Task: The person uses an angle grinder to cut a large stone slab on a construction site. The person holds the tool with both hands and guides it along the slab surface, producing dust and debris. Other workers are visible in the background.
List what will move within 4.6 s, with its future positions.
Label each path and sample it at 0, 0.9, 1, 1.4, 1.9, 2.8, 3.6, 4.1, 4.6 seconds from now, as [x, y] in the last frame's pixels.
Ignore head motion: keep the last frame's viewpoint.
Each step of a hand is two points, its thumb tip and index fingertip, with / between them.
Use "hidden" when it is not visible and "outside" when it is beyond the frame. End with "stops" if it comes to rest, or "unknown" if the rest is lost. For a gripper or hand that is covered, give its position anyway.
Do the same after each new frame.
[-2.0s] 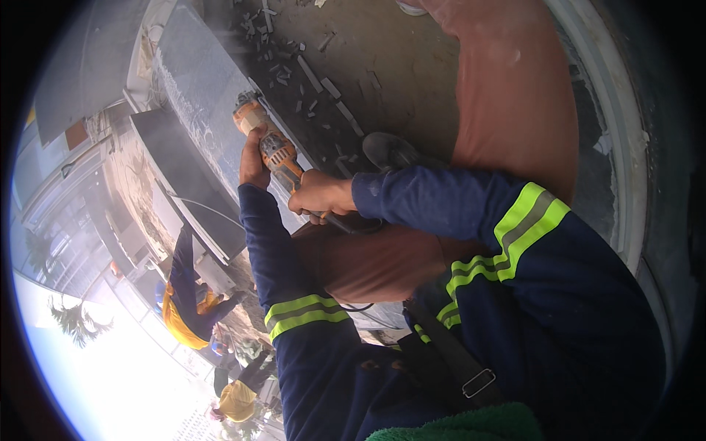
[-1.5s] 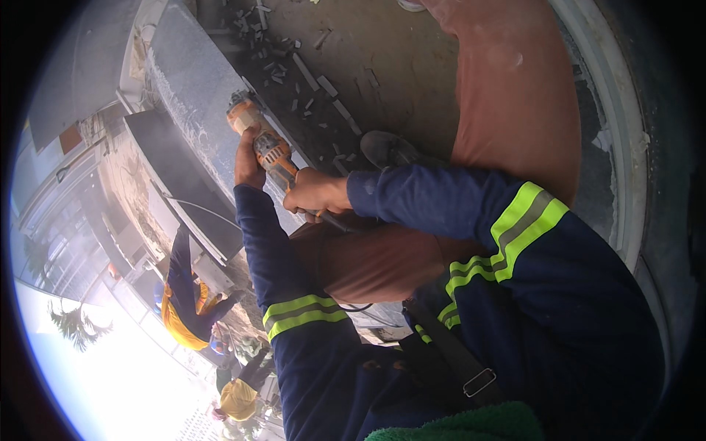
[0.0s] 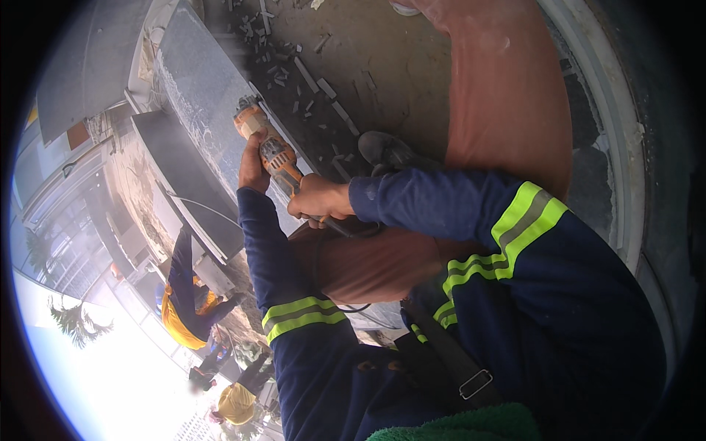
orange angle grinder: [271, 150] [272, 152] [272, 152] [272, 151] [272, 151] [273, 151] [283, 139] [321, 82] [304, 37]
left hand: [261, 131]/[272, 131] [259, 133]/[270, 133] [259, 132]/[271, 133] [260, 130]/[270, 132] [260, 131]/[272, 133] [260, 132]/[271, 133] [268, 116]/[282, 116] [295, 31]/[296, 15] [273, 6]/outside
right hand: [295, 213]/[300, 212] [293, 214]/[298, 213] [294, 214]/[298, 213] [295, 214]/[300, 212] [295, 215]/[300, 212] [295, 214]/[300, 212] [304, 204]/[311, 203] [352, 179]/[363, 169] [333, 50]/[329, 98]

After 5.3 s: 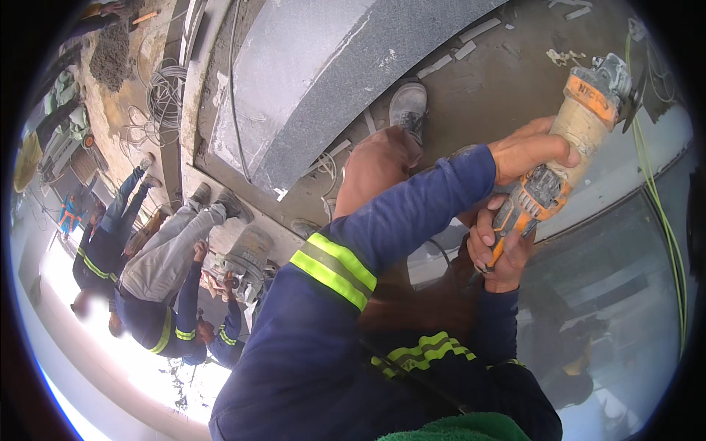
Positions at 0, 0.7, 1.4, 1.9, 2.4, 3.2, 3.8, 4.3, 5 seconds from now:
orange angle grinder: [552, 176] [541, 214] [555, 191] [530, 187] [492, 199] [464, 204] [437, 206] [426, 207] [405, 212]
beige rag: hidden [368, 214] [394, 182] [387, 207] [376, 216] [375, 214] stops
left hand: [575, 156]/[586, 145] [362, 212]/[358, 206] [379, 198]/[376, 178] [376, 225]/[371, 211] [366, 230]/[365, 218] [366, 231]/[362, 215] [365, 228]/[361, 212] [366, 226]/[363, 209] [361, 222]/[361, 213]
right hand: [521, 234]/[491, 204] [499, 274]/[505, 264] [536, 229]/[539, 226] [515, 245]/[523, 237] [484, 244]/[492, 232] [460, 246]/[464, 235] [445, 241]/[451, 234] [436, 241]/[441, 234] [415, 251]/[424, 240]

